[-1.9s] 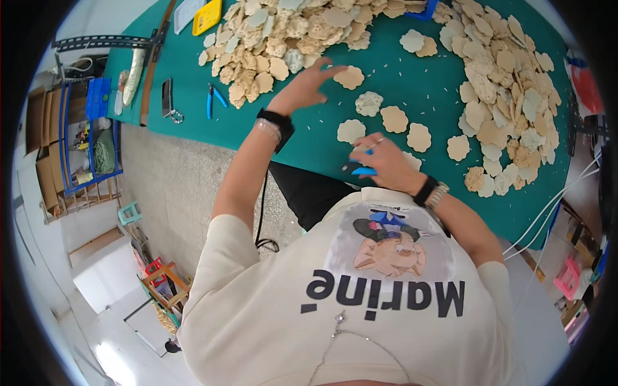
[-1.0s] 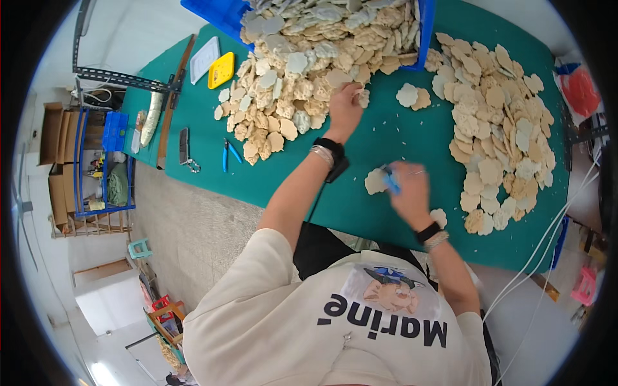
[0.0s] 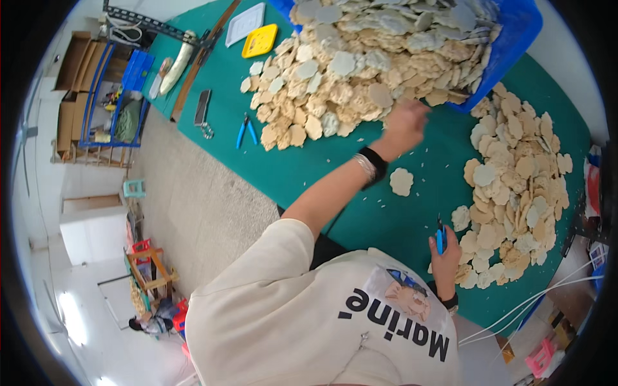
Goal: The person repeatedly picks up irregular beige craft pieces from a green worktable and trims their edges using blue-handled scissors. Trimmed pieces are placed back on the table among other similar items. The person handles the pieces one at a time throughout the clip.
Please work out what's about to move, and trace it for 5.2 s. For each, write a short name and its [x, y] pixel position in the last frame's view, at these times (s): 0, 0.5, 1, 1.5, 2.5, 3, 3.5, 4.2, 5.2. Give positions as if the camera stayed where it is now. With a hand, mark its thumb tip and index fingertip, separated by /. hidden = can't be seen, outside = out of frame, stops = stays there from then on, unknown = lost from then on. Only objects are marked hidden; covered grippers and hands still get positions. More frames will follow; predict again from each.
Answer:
blue-handled cutters: [440, 236] [422, 235] [390, 193] [461, 213] [421, 217] [400, 220] [401, 223] [431, 222] [400, 222]
cream scalloped craft piece: [401, 181] [401, 181] [404, 177] [481, 213] hidden hidden hidden hidden hidden
cream scalloped craft piece: hidden hidden hidden hidden [383, 209] [364, 226] [365, 227] [385, 210] [385, 210]
tan scalloped craft piece: hidden hidden hidden hidden [368, 175] [368, 175] [368, 175] [368, 172] [369, 222]
left hand: [419, 121]/[427, 114] [345, 105]/[329, 82] [381, 127]/[364, 112] [382, 146]/[384, 135] [393, 198]/[397, 195] [381, 216]/[386, 211] [382, 218]/[386, 214] [366, 192]/[387, 185] [378, 218]/[385, 214]
right hand: [432, 240]/[444, 227] [413, 239]/[426, 224] [391, 202]/[393, 184] [458, 219]/[470, 203] [416, 225]/[428, 213] [400, 230]/[407, 213] [402, 228]/[405, 225] [424, 225]/[431, 220] [401, 230]/[406, 214]

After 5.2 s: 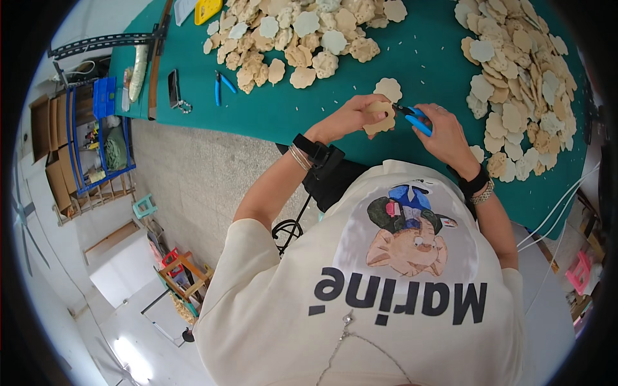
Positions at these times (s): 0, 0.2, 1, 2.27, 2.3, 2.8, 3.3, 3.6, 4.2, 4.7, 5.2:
blue-handled cutters: [414, 118] [415, 117] [414, 121] [450, 108] [451, 108] [442, 116] [437, 107] [424, 104] [417, 107] [422, 109] [446, 108]
tan scalloped craft piece: [380, 117] [380, 114] [383, 117] [401, 114] [411, 112] stops
beige scalloped craft piece: hidden hidden hidden hidden hidden [373, 63] [377, 77] [375, 94] [385, 102] [387, 103] [391, 102]
beige scalloped craft piece: [363, 49] [363, 49] [363, 49] [363, 49] [363, 49] [363, 49] [363, 49] [363, 49] [363, 49] [363, 49] [373, 37]
left hand: [388, 115]/[395, 111] [387, 113]/[394, 109] [391, 116]/[399, 109] [399, 102]/[404, 86] [395, 95]/[400, 77] [379, 68]/[371, 49] [374, 76]/[367, 55] [375, 85]/[379, 75] [389, 99]/[397, 89] [392, 99]/[401, 93] [365, 56]/[385, 42]
right hand: [419, 126]/[417, 107] [421, 126]/[418, 108] [420, 125]/[420, 118] [442, 112]/[446, 111] [443, 111]/[446, 110] [435, 118]/[443, 111] [430, 114]/[438, 102] [422, 113]/[426, 97] [420, 116]/[421, 97] [426, 114]/[425, 105] [441, 109]/[447, 102]

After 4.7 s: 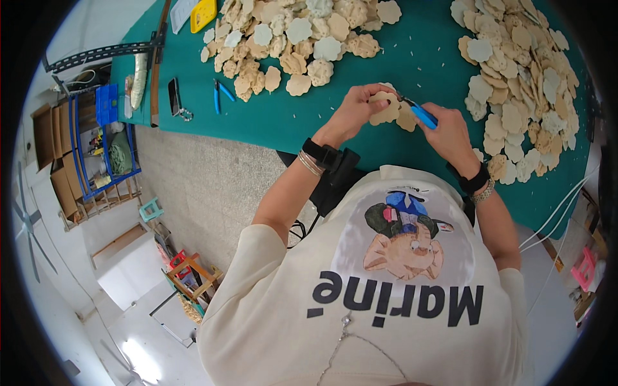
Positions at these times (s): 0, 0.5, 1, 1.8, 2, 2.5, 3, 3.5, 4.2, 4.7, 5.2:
blue-handled cutters: [419, 113] [444, 110] [427, 106] [425, 109] [426, 110] [438, 107] [454, 105] [442, 108] [415, 117] [412, 117] [417, 118]
beige scalloped craft piece: [363, 45] [368, 39] [396, 91] [395, 102] [396, 100] [397, 87] hidden hidden hidden hidden hidden
beige scalloped craft piece: [388, 12] [388, 12] [388, 12] [388, 12] [388, 12] [388, 12] [396, 16] [388, 67] [377, 112] stops
left hand: [388, 104]/[397, 98] [360, 60]/[380, 44] [391, 95]/[404, 83] [391, 99]/[406, 89] [393, 98]/[407, 89] [399, 91]/[405, 94] [383, 21]/[394, 10] [391, 72]/[388, 58] [386, 106]/[394, 97] stops
right hand: [423, 118]/[422, 108] [439, 113]/[445, 105] [426, 115]/[432, 98] [428, 119]/[430, 101] [431, 119]/[431, 101] [434, 111]/[439, 107] [450, 106]/[455, 101] [436, 112]/[443, 104] [414, 127]/[419, 111] [415, 124]/[417, 110] [423, 123]/[418, 113]

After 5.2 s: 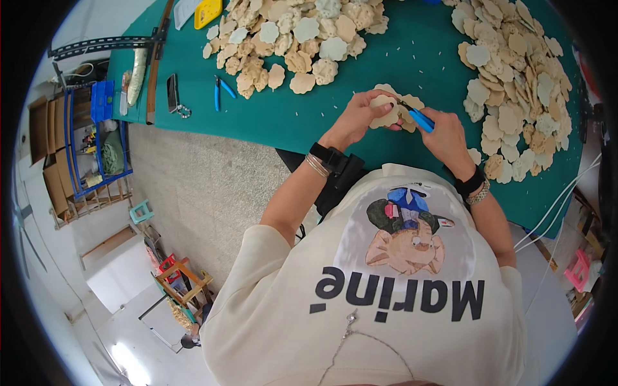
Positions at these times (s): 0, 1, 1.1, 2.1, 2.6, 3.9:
blue-handled cutters: [418, 118] [413, 110] [412, 109] [411, 112] [437, 109] [412, 105]
beige scalloped craft piece: hidden [357, 95] [360, 98] [378, 106] [392, 127] [392, 127]
pale green scalloped craft piece: [333, 49] [333, 49] [333, 49] [333, 49] [337, 49] [380, 96]
left hand: [392, 105]/[400, 100] [364, 92]/[368, 83] [367, 94]/[371, 85] [385, 103]/[390, 94] [344, 60]/[339, 43] [390, 102]/[395, 93]
right hand: [424, 123]/[420, 114] [411, 120]/[414, 103] [410, 119]/[413, 102] [415, 118]/[412, 107] [430, 113]/[436, 104] [415, 112]/[416, 95]

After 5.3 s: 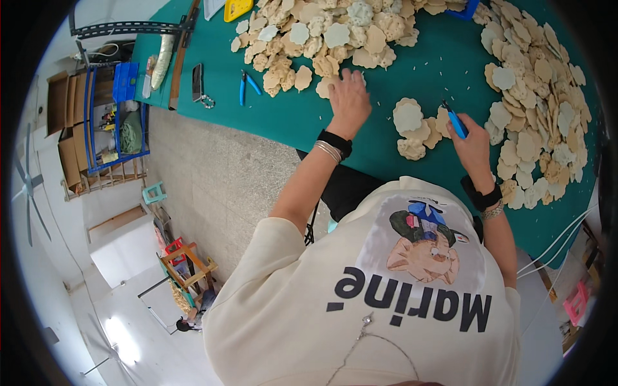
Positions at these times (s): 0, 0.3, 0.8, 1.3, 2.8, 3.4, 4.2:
blue-handled cutters: [455, 122] [449, 123] [435, 124] [435, 124] [448, 122] [458, 121] [460, 124]
pale green scalloped craft piece: [355, 83] [349, 81] [404, 114] [405, 113] [427, 102] stops
tan scalloped craft piece: [325, 88] [325, 88] [325, 88] [325, 88] [392, 105] [377, 85] [377, 85]
left hand: [369, 93]/[365, 80] [357, 88]/[356, 73] [414, 114]/[419, 105] [414, 113]/[422, 103] [373, 85]/[384, 85] [360, 51]/[374, 46] [415, 106]/[419, 89]
right hand: [448, 124]/[454, 115] [444, 127]/[448, 114] [435, 130]/[439, 112] [441, 129]/[439, 115] [444, 125]/[448, 112] [454, 125]/[461, 113] [453, 128]/[461, 115]

